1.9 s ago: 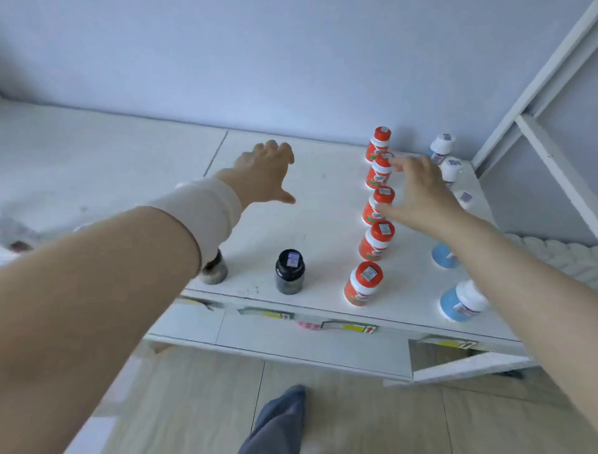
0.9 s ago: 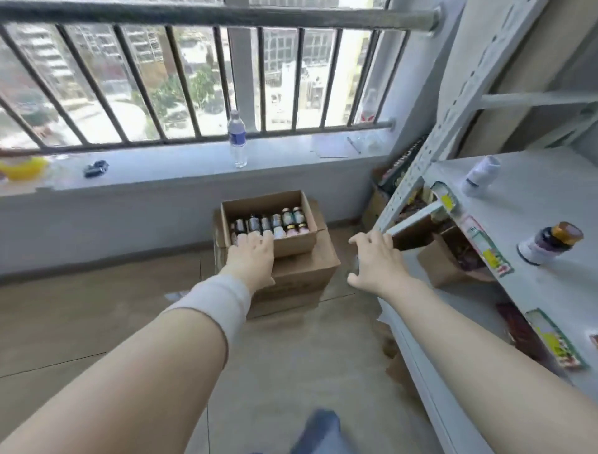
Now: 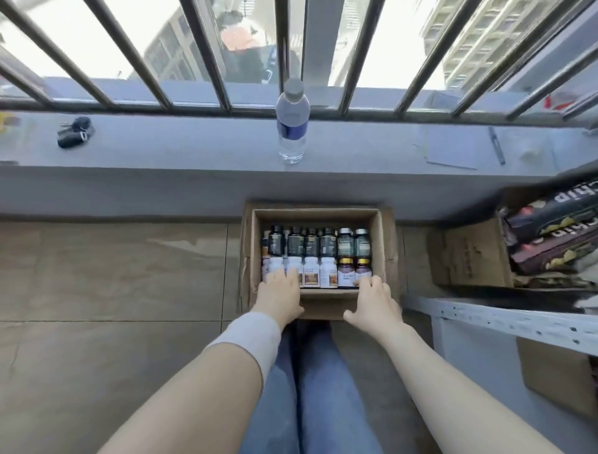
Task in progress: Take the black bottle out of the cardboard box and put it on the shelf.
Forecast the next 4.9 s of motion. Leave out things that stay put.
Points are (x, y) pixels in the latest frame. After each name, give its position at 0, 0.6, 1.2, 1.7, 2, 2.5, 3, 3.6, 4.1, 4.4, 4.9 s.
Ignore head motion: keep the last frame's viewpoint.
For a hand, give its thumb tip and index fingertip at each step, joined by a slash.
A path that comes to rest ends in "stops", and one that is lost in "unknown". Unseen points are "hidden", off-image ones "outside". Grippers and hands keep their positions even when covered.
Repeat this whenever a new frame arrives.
black bottle: (311, 243) (311, 243) (315, 242) (364, 300) outside hidden hidden hidden hidden hidden hidden
black bottle: (328, 243) (328, 243) (335, 243) (426, 344) outside hidden hidden hidden hidden hidden hidden
left hand: (304, 304)/(291, 270) (315, 233)/(308, 223) (313, 235)/(310, 224) (370, 282)/(372, 273) outside unknown
right hand: (344, 307)/(356, 281) (319, 256)/(342, 242) (328, 251)/(342, 233) (402, 337)/(427, 328) outside unknown

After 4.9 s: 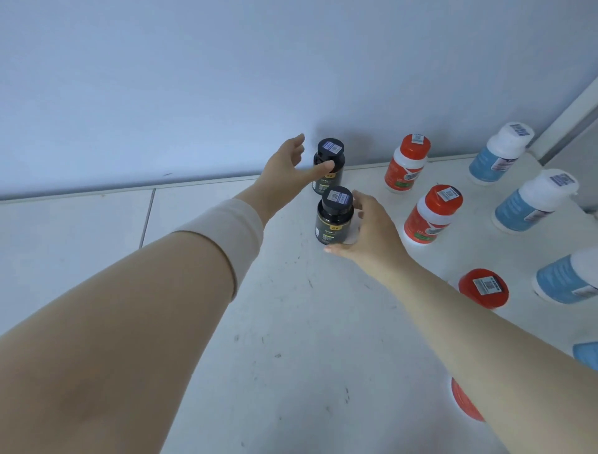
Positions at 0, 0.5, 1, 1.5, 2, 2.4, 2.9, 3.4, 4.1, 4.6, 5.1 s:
black bottle: outside outside outside outside outside outside outside hidden hidden hidden (315, 371)
black bottle: outside outside outside outside outside outside outside hidden hidden hidden (382, 444)
left hand: (330, 165)/(302, 138) (100, 414)/(72, 327) unknown
right hand: (321, 248)/(346, 194) (275, 393)/(278, 282) unknown

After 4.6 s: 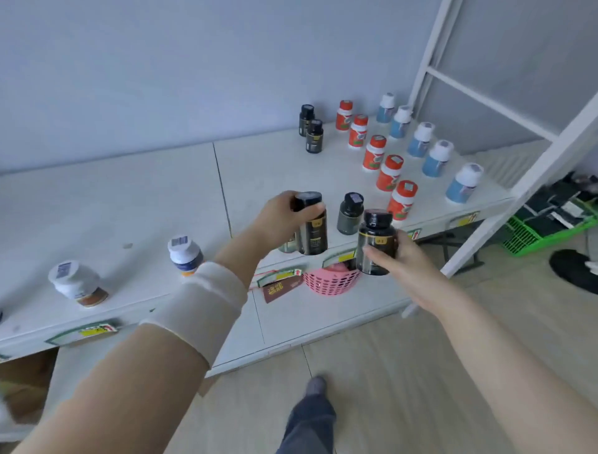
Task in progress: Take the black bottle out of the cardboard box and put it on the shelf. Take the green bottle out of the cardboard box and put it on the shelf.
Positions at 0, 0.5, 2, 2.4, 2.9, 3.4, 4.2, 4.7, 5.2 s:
black bottle: (310, 224) (319, 159) (328, 162) stops
black bottle: (376, 242) (347, 177) (342, 179) stops
left hand: (322, 202)/(314, 199) (332, 150)/(322, 144) (115, 315)/(49, 287) outside outside outside outside outside outside
right hand: (361, 246)/(367, 230) (338, 186)/(346, 171) (212, 235)/(185, 193) outside outside outside outside outside outside

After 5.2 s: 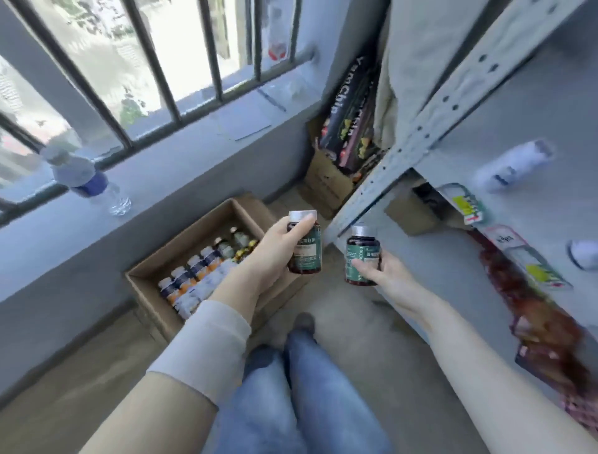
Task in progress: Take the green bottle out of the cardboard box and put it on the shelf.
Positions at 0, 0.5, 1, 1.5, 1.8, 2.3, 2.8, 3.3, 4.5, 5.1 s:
green bottle with silver cap: (304, 242) outside outside outside outside outside stops
green bottle with silver cap: (362, 256) outside outside outside outside outside outside stops
left hand: (316, 215)/(319, 223) outside outside outside outside outside outside outside (208, 286)/(186, 272) (226, 239)/(215, 236)
right hand: (351, 263)/(350, 252) outside outside outside outside outside outside outside (251, 260)/(243, 235) (244, 240)/(251, 224)

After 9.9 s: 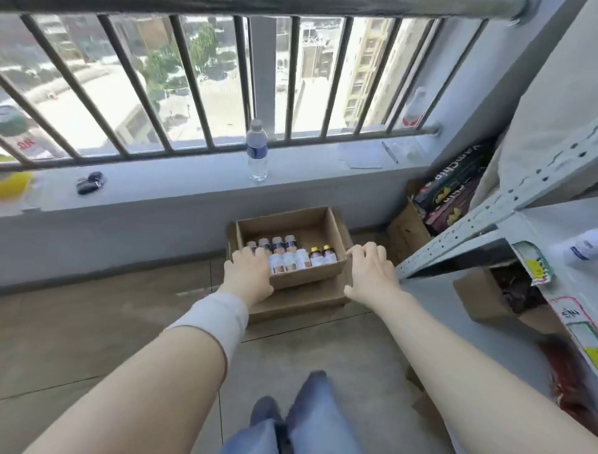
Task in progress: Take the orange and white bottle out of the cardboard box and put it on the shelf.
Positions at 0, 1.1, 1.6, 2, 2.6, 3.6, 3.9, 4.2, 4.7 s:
orange and white bottle: (278, 245) (280, 247) (285, 237) (318, 212) (556, 360) outside outside outside outside
orange and white bottle: (291, 243) (291, 244) (308, 227) (350, 222) outside outside outside outside outside
left hand: (270, 284)/(258, 254) (282, 245)/(272, 239) (289, 235)/(281, 230) (324, 206)/(322, 203) outside/(594, 353) outside outside outside outside
right hand: (345, 283)/(350, 250) (286, 251)/(297, 249) (304, 234)/(309, 231) (341, 231)/(350, 228) outside outside outside outside outside

